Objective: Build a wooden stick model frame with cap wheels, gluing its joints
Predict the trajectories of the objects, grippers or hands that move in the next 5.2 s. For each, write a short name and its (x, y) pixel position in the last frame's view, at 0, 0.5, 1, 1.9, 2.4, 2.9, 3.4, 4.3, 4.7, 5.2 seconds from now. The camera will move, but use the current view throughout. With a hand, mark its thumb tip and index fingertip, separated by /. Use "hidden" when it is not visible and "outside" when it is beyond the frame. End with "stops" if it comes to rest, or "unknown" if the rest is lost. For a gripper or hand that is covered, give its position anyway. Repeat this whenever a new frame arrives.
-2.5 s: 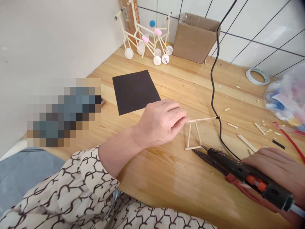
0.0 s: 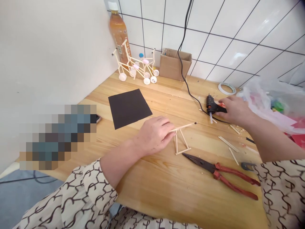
left hand: (175, 132)/(172, 131) (174, 131)/(172, 132) (174, 131)/(172, 133) (175, 131)/(173, 133) (176, 132)/(173, 133) (173, 130)/(175, 127) (176, 132)/(178, 129) stops
right hand: (215, 106)/(220, 103) (198, 163)/(193, 159) (194, 163)/(185, 155) (192, 162)/(183, 154) (193, 164)/(184, 155) stops

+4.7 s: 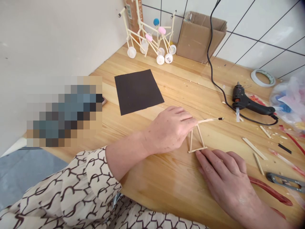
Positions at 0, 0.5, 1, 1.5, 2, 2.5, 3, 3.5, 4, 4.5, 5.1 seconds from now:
red-handled pliers: (254, 181) (254, 181) (254, 181) (254, 181) (254, 181) (231, 176) (229, 175) (229, 176) (231, 179) (237, 181) (259, 173)
left hand: (193, 126)/(197, 124) (194, 127)/(197, 125) (194, 126)/(196, 124) (193, 127)/(197, 124) (191, 128)/(197, 120) (189, 130)/(198, 120) (187, 130)/(194, 121) (186, 129)/(194, 121) (193, 134)/(201, 117) (187, 113)/(185, 107) (183, 107)/(179, 104)
right hand: (207, 169)/(197, 156) (207, 168)/(197, 155) (210, 170)/(196, 157) (209, 169)/(196, 156) (222, 175)/(217, 161) (231, 184)/(221, 168) (238, 185)/(224, 177) (242, 188)/(226, 180) (243, 188)/(227, 183) (262, 197)/(241, 191) (292, 194)/(270, 187)

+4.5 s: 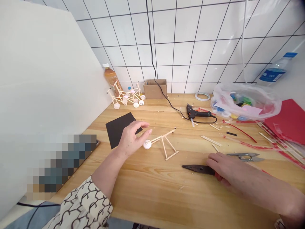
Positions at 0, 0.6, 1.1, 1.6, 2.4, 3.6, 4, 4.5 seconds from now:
red-handled pliers: (210, 170) (223, 157) (261, 136) (270, 149) (273, 149) stops
short wooden stick: (211, 141) (211, 141) (211, 141) (211, 141) (211, 141) (205, 139) (204, 140) (202, 141)
short wooden stick: (212, 140) (212, 140) (212, 140) (212, 140) (212, 140) (206, 138) (205, 139) (202, 140)
left hand: (150, 130)/(149, 127) (148, 128)/(147, 126) (145, 126)/(144, 125) (181, 158)/(185, 154) (205, 178)/(200, 178) (204, 184)/(200, 181) (204, 183)/(200, 181) (205, 177)/(204, 176)
right hand: (225, 173)/(211, 175) (240, 161)/(228, 163) (271, 141)/(261, 139) (282, 155)/(279, 156) (216, 141)/(215, 144) (211, 140)/(212, 144) (211, 141)/(210, 145) (213, 147)/(209, 151)

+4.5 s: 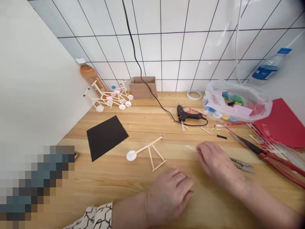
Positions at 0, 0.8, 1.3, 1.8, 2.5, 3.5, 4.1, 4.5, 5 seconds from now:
short wooden stick: (191, 148) (189, 177) stops
short wooden stick: (192, 147) (189, 176) (187, 175) stops
left hand: (192, 192)/(191, 189) (182, 179)/(189, 179) (183, 176)/(185, 186) (183, 177)/(184, 186) (183, 178)/(184, 184) (183, 179)/(183, 186) (182, 178)/(180, 185) stops
right hand: (202, 155)/(198, 159) (205, 181)/(194, 183) (194, 177)/(193, 183) (193, 171)/(194, 179) (195, 169)/(194, 175) (196, 172)/(195, 177) (195, 173)/(191, 176) (193, 174)/(191, 180) (194, 173)/(191, 176)

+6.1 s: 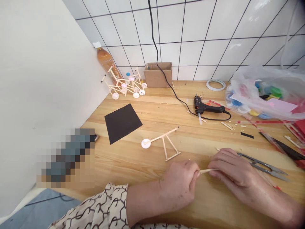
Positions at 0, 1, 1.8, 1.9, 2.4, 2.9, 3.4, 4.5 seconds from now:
short wooden stick: (204, 171) (204, 173) (203, 171) (203, 170) hidden hidden hidden (162, 162)
short wooden stick: (205, 170) (205, 173) (203, 171) (204, 170) hidden hidden hidden (199, 173)
left hand: (197, 173)/(196, 180) (193, 178)/(194, 181) (193, 176)/(193, 178) (193, 176)/(193, 178) (199, 177)/(197, 178) (195, 176)/(196, 176) (196, 176)/(195, 178) (159, 165)/(162, 166)
right hand: (212, 171)/(210, 175) (208, 171)/(207, 178) (210, 170)/(207, 178) (210, 170)/(206, 177) (208, 172)/(205, 178) (207, 170)/(206, 176) (206, 171)/(203, 175) (207, 156)/(205, 159)

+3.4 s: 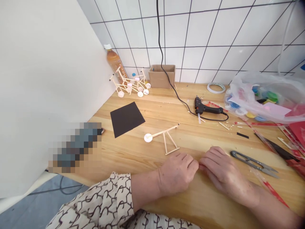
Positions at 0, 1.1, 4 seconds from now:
left hand: (192, 168)/(192, 171) (159, 157)/(162, 159) (158, 158)/(161, 160)
right hand: (202, 164)/(199, 168) (203, 151)/(202, 154) unknown

